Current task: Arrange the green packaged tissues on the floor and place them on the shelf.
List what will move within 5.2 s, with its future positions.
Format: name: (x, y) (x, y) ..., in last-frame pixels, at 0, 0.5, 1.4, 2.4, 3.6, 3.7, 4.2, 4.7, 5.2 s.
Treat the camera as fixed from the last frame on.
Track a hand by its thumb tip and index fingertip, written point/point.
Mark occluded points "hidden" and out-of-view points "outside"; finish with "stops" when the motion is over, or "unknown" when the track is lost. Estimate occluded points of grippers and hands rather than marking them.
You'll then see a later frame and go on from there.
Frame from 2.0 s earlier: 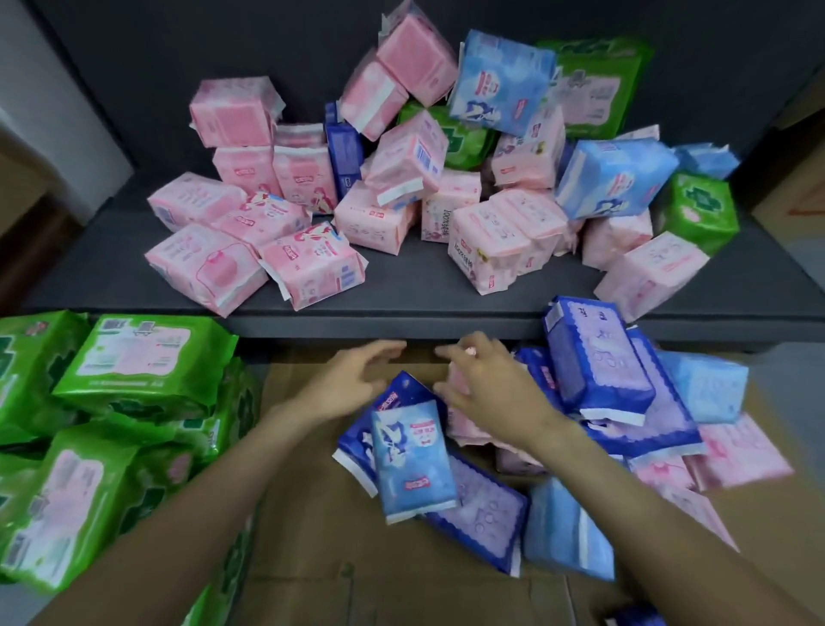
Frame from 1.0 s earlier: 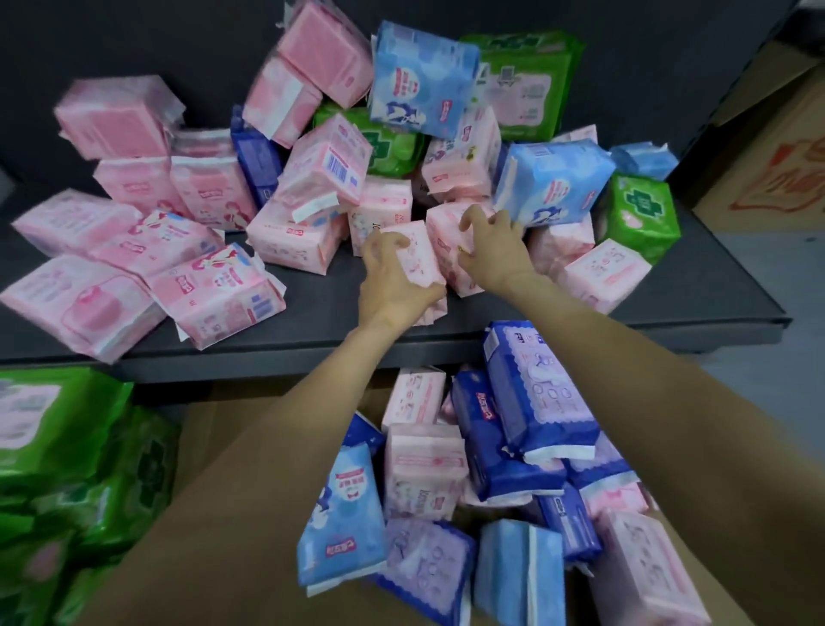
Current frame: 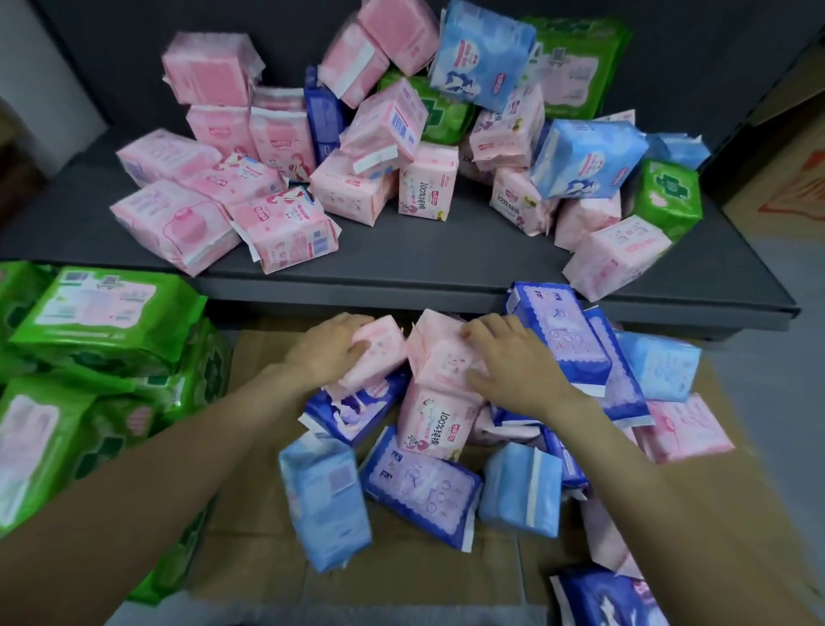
pale pink tissue pack: (371, 355) (304, 350) stops
pale pink tissue pack: (445, 352) (382, 335) stops
light blue tissue pack: (589, 159) (589, 159) (596, 158) (377, 417) (355, 413) stops
pale pink cotton tissue pack: (616, 257) (616, 257) (606, 245) (435, 339) (458, 337) stops
pale pink cotton tissue pack: (522, 200) (522, 200) (522, 200) (522, 200) (544, 200) (541, 203) (512, 225) (397, 340) (452, 402)
pale pink tissue pack: (588, 219) (588, 219) (588, 219) (588, 219) (586, 205) (583, 208) (597, 219) (529, 374) (464, 476)
left hand: (365, 342)/(370, 317) (429, 276)/(434, 274) (591, 183)/(577, 116) (379, 417)/(395, 373) (521, 194)/(563, 147) (523, 193)/(565, 149) (519, 252)/(507, 196) (428, 330)/(413, 284) (473, 397)/(471, 344)
right hand: (464, 368)/(464, 330) (482, 325)/(473, 300) (618, 267)/(628, 214) (450, 312)/(473, 281) (581, 202)/(606, 160) (565, 200)/(596, 166) (600, 234)/(623, 194) (556, 384)/(549, 324) (501, 454)/(509, 434)

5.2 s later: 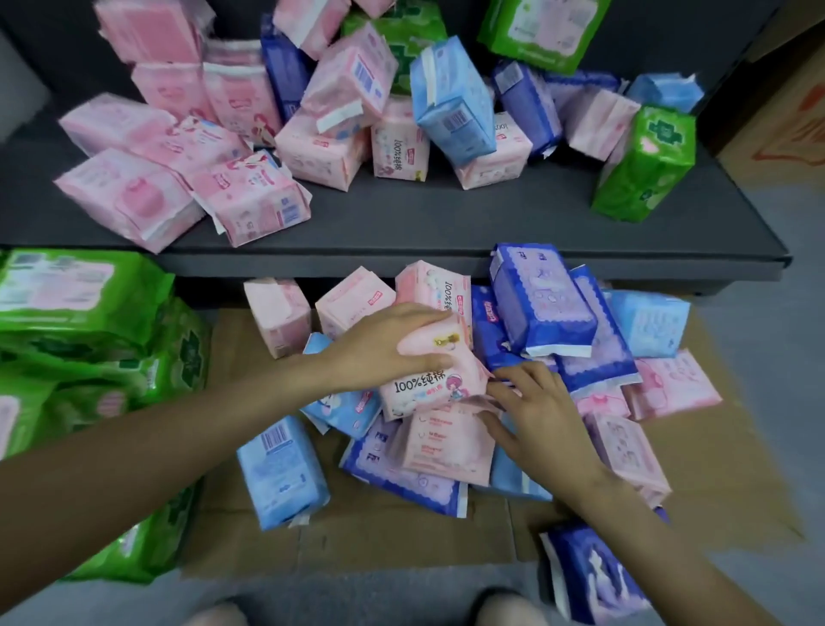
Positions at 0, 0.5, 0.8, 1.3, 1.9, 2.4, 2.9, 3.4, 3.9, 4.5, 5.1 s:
pale pink cotton tissue pack: (434, 369) (434, 388) (438, 402) stops
pale pink tissue pack: (450, 441) (450, 471) stops
green tissue pack: (544, 28) (544, 28) (544, 28) (572, 157) (576, 165) (550, 113) outside outside outside stops
green tissue pack: (644, 163) (644, 163) (644, 163) (644, 163) (640, 164) (636, 135) (226, 222) outside outside stops
bright pink tissue pack: (130, 198) (130, 198) (130, 198) (130, 198) (130, 198) (130, 198) (130, 198) (130, 198) (130, 198) (160, 201) (283, 351)
bright pink cartoon tissue pack: (251, 198) (251, 198) (251, 198) (251, 198) (251, 198) (251, 198) (251, 198) (251, 198) (251, 198) (233, 195) (371, 266)
left hand: (454, 362)/(451, 309) (454, 342)/(465, 321) (460, 247)/(469, 223) (534, 144)/(546, 86) (584, 182)/(594, 108) (561, 146)/(539, 22) outside outside outside (178, 215)/(118, 148) (288, 367)/(278, 308)
right hand: (487, 418)/(494, 398) (467, 394)/(475, 366) (537, 290)/(525, 283) (563, 137)/(597, 93) (614, 152)/(665, 133) (642, 161)/(693, 107) (200, 227)/(213, 144) outside outside (216, 204)/(221, 155) (372, 288)/(359, 221)

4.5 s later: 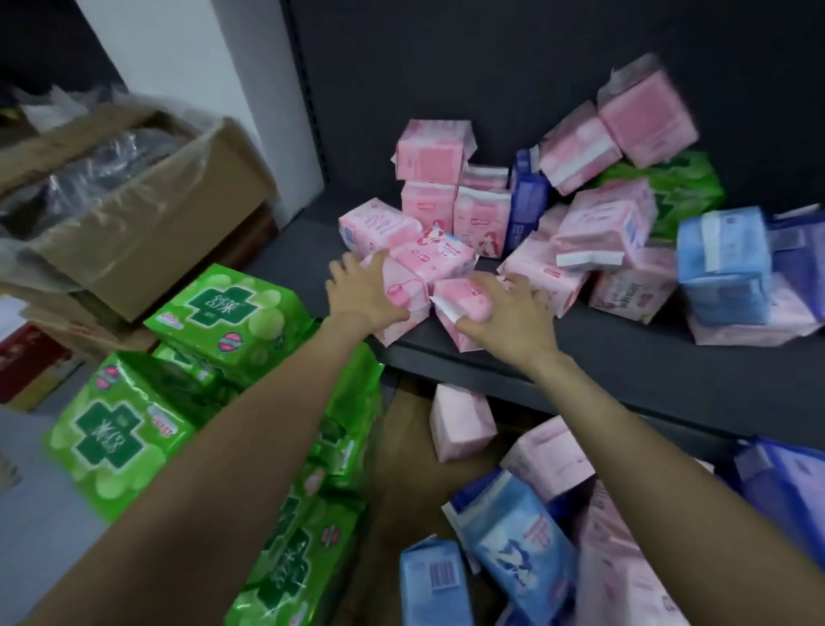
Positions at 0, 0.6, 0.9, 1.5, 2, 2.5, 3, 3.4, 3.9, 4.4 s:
bright pink tissue pack: (400, 297) (484, 488) (492, 488) (424, 512) (407, 480) stops
bright pink cartoon tissue pack: (464, 307) (642, 457) (638, 435) (495, 445) (511, 473) (489, 432) stops
pink tissue pack with barcode: (605, 223) (605, 223) (605, 223) (605, 223) (605, 223) (605, 223) (620, 220) (581, 300) (439, 505) (453, 514)
light blue tissue pack: (724, 265) (724, 265) (724, 265) (724, 265) (724, 265) (724, 265) (716, 251) (726, 324) (524, 469) (554, 458)
left hand: (411, 313)/(384, 250) (494, 516)/(481, 431) (506, 502)/(496, 425) (435, 468)/(415, 455) (519, 451)/(510, 416) (525, 397)/(518, 374) (657, 218)/(569, 194) (584, 324)/(546, 244) (477, 577)/(459, 458) (445, 372)/(434, 323)
right hand: (456, 319)/(468, 273) (657, 501)/(645, 409) (643, 488)/(659, 392) (513, 460)/(520, 416) (540, 483)/(527, 432) (601, 429)/(587, 410) (692, 293)/(769, 206) (688, 334)/(762, 267) (490, 461)/(525, 406) (514, 386)/(540, 371)

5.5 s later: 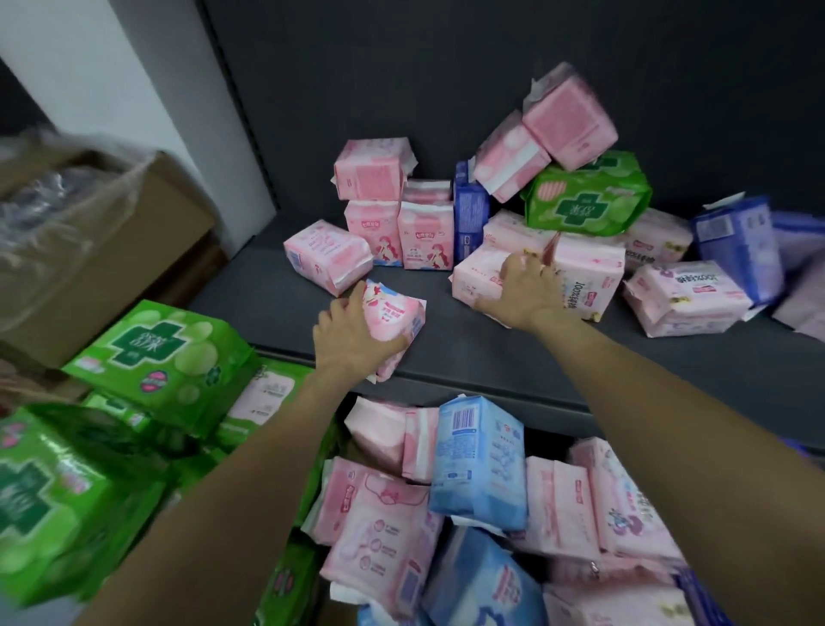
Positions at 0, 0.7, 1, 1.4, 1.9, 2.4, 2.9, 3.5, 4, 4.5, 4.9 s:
bright pink cartoon tissue pack: (391, 325) (401, 311) (580, 425) (609, 528) (612, 603) (609, 587) stops
pale pink tissue pack: (487, 279) (528, 340) (758, 466) (770, 488) (667, 486) (694, 519) stops
pale pink cotton tissue pack: (588, 275) (588, 275) (588, 275) (588, 275) (588, 275) (588, 275) (594, 278) (595, 274) outside outside outside
pale pink cotton tissue pack: (687, 297) (687, 297) (687, 297) (687, 297) (687, 297) (687, 297) (664, 300) (728, 294) outside outside outside
left hand: (406, 334)/(357, 282) (426, 317)/(371, 269) (596, 417)/(537, 316) (626, 568)/(628, 464) outside/(633, 542) (640, 522)/(623, 488) (571, 299)/(581, 245) (596, 308)/(581, 247) outside outside outside
right hand: (474, 302)/(509, 262) (524, 366)/(550, 278) (753, 490)/outside (770, 539)/outside (675, 521)/(711, 451) (710, 469)/(710, 458) (665, 333)/(666, 259) (703, 334)/(763, 265) outside outside outside

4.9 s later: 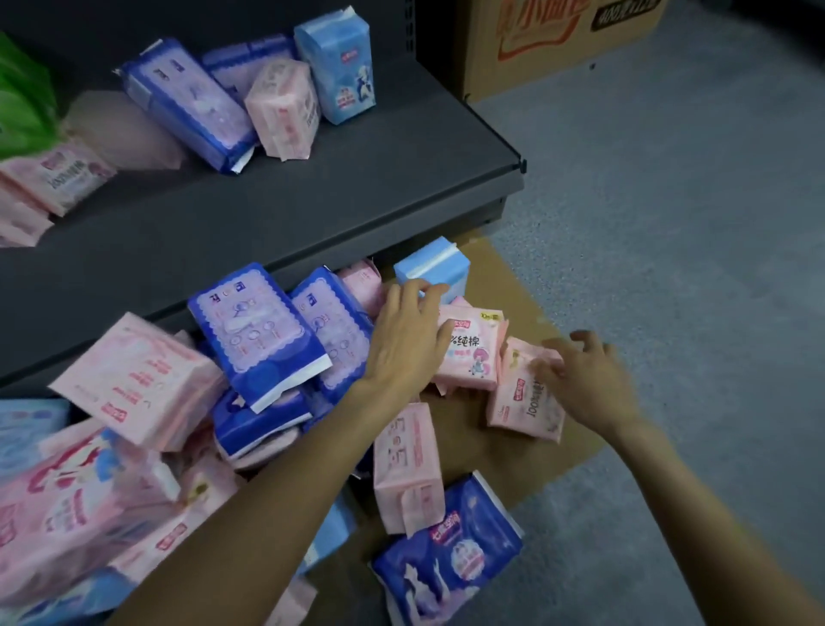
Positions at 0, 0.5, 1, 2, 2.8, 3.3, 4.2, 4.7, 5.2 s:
pale pink tissue pack: (284, 108) (284, 108) (295, 104) (411, 193) (475, 300) (483, 325) stops
light blue tissue pack: (336, 66) (336, 66) (332, 70) (509, 211) (513, 290) (523, 294) stops
dark blue tissue pack: (190, 106) (190, 106) (190, 106) (190, 106) (190, 106) (190, 106) (200, 112) (216, 135) (293, 185)
dark blue tissue pack: (247, 65) (247, 65) (247, 65) (247, 65) (247, 65) (247, 65) (239, 75) (263, 68) (413, 167)
left hand: (451, 314)/(440, 278) (336, 160)/(320, 129) (307, 112)/(280, 80) (393, 224)/(396, 157) (465, 313)/(477, 270) (362, 201)/(378, 185) (195, 137)/(195, 84) (221, 154)/(195, 114) (304, 167)/(280, 172)
right hand: (536, 360)/(544, 343) (409, 177)/(401, 129) (360, 77)/(325, 11) (494, 222)/(540, 170) (511, 282)/(500, 269) (448, 233)/(430, 208) (259, 88)/(232, 33) (285, 98)/(296, 53) (418, 182)/(455, 144)

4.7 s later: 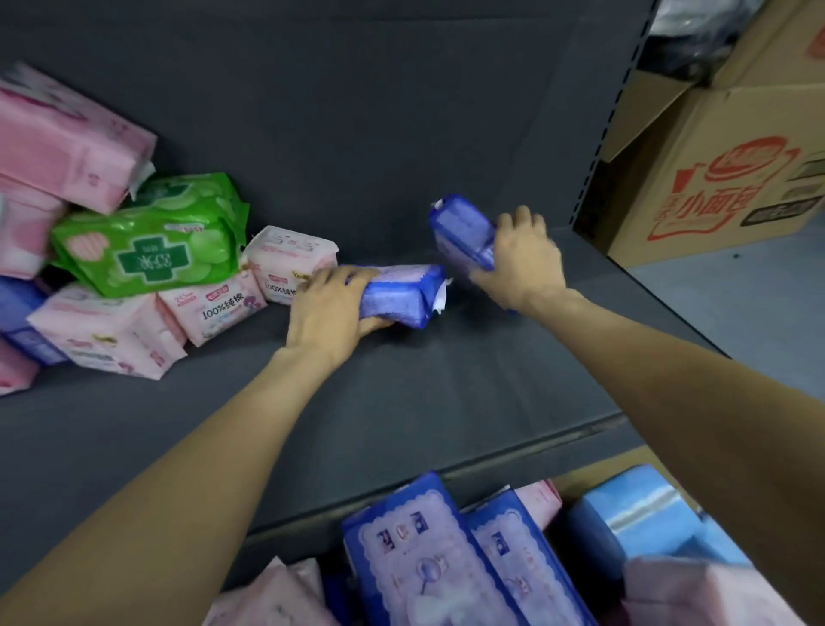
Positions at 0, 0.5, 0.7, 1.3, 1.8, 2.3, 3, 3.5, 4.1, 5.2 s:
dark blue tissue pack: (397, 294) (621, 461) (768, 551) outside outside outside outside stops
dark blue tissue pack: (467, 238) (763, 439) outside outside (806, 585) (781, 560) outside stops
pale pink cotton tissue pack: (108, 332) (108, 332) (108, 332) (108, 332) (108, 332) (108, 332) (108, 332) (124, 330) (109, 352) (653, 546)
pale pink cotton tissue pack: (290, 263) (290, 263) (290, 263) (290, 263) (290, 263) (290, 263) (290, 263) (295, 269) (327, 307) outside
left hand: (394, 313)/(376, 267) (631, 430)/(533, 392) (709, 561)/(664, 444) outside/(717, 593) outside outside (402, 503)/(407, 464) (139, 366)/(124, 291) (126, 384)/(106, 333) (672, 603)/(643, 464)
right hand: (476, 265)/(499, 226) (755, 454)/(807, 406) outside outside outside/(791, 577) (766, 611)/(754, 568) (572, 468)/(546, 429) (288, 311)/(290, 252) (296, 316)/(338, 264) outside

